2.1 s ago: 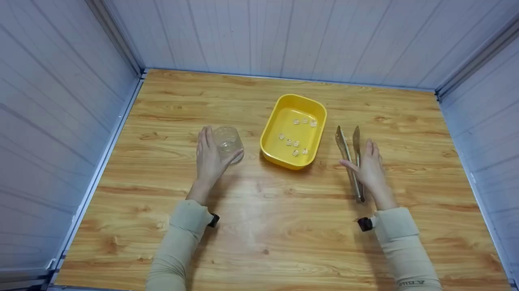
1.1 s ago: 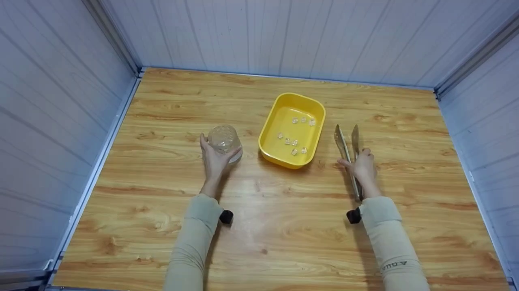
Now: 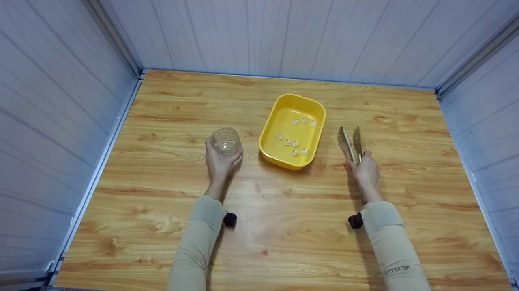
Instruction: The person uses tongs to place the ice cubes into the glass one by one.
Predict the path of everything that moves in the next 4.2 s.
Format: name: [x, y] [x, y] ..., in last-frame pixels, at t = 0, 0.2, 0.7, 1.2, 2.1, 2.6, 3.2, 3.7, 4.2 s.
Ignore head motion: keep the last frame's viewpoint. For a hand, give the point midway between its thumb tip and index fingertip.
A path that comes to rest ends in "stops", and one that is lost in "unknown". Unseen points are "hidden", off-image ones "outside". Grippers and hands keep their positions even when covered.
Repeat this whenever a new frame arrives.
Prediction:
clear drinking glass: [226, 145] [228, 146] [236, 152] [242, 161] [255, 171] [266, 178] [277, 182] [284, 185] [285, 185]
metal tongs: [355, 160] [356, 161] [361, 160] [364, 157] [345, 151] [335, 148] [329, 145] stops
left hand: [226, 142] [227, 144] [234, 151] [241, 160] [252, 171] [266, 177] [277, 182] [282, 184] [283, 185]
right hand: [353, 154] [355, 154] [358, 152] [358, 149] [336, 145] [324, 142] [318, 142] stops

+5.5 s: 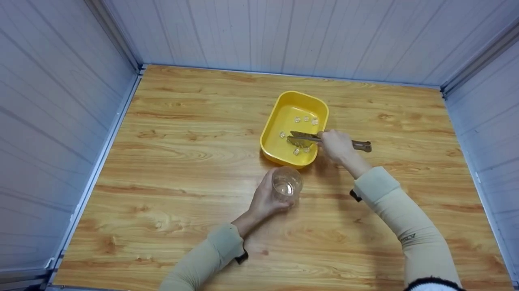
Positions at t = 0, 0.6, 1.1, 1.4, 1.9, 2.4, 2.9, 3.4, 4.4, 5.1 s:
metal tongs: [329, 141] [329, 141] [329, 141] [330, 142] [333, 143] [338, 143] [342, 147] [347, 157] [348, 179] [346, 183]
small clear ice cube: hidden hidden hidden hidden [292, 133] [294, 130] [293, 133] [293, 141] [288, 169] [287, 175]
right hand: [317, 142] [316, 143] [317, 143] [318, 143] [321, 143] [324, 140] [328, 143] [331, 153] [330, 176] [328, 181]

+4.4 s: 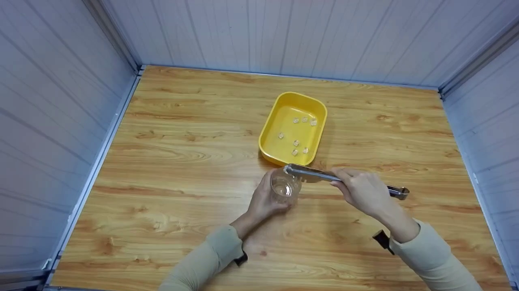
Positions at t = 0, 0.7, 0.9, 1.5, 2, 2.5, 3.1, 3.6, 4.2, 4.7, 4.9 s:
metal tongs: [346, 179] [344, 183] [345, 183] [346, 172] [341, 155] [334, 150] [329, 149] stops
right hand: [329, 176] [326, 181] [326, 181] [328, 168] [325, 152] [319, 149] [317, 151] stops

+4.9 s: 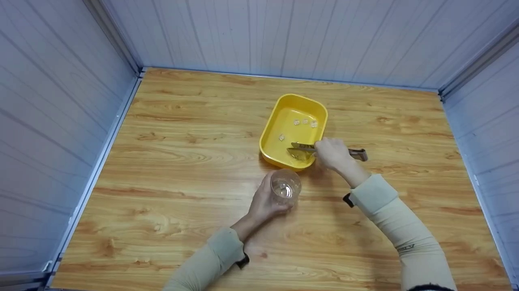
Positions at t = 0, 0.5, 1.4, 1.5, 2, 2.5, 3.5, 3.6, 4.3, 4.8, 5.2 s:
metal tongs: [327, 150] [327, 150] [327, 152] [328, 152] [332, 151] [338, 153] [339, 171] [338, 173] [334, 185] stops
small clear ice cube: hidden hidden hidden hidden hidden hidden [286, 158] [286, 160] [282, 174] hidden hidden
right hand: [314, 154] [315, 153] [316, 154] [316, 154] [320, 153] [323, 153] [323, 168] [322, 170] [317, 181] [317, 183] [317, 178]

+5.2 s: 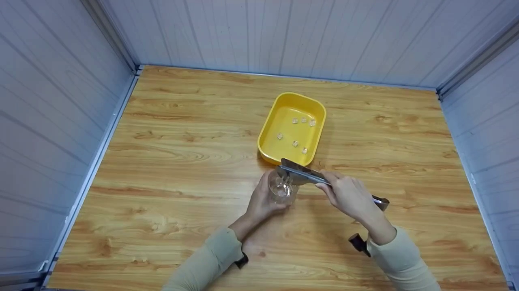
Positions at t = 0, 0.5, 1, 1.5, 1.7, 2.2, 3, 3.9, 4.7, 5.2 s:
metal tongs: [332, 184] [335, 175] [336, 163] [335, 152] [334, 150] [330, 147] [325, 147] stops
right hand: [316, 177] [319, 169] [321, 158] [322, 148] [320, 147] [317, 144] [313, 145] stops

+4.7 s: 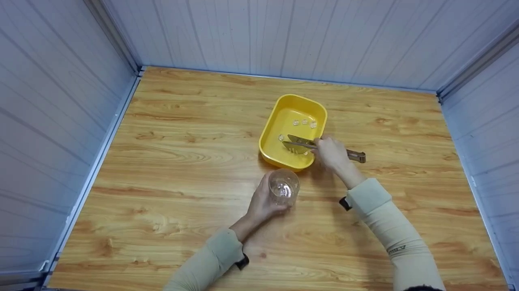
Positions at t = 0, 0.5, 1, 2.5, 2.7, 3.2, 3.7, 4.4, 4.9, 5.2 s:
metal tongs: [324, 148] [324, 148] [324, 148] [329, 149] [331, 152] [332, 165] [331, 176] [328, 182] [329, 180] [330, 176]
right hand: [312, 147] [312, 149] [312, 149] [315, 147] [315, 150] [315, 163] [313, 174] [311, 179] [311, 177] [313, 172]

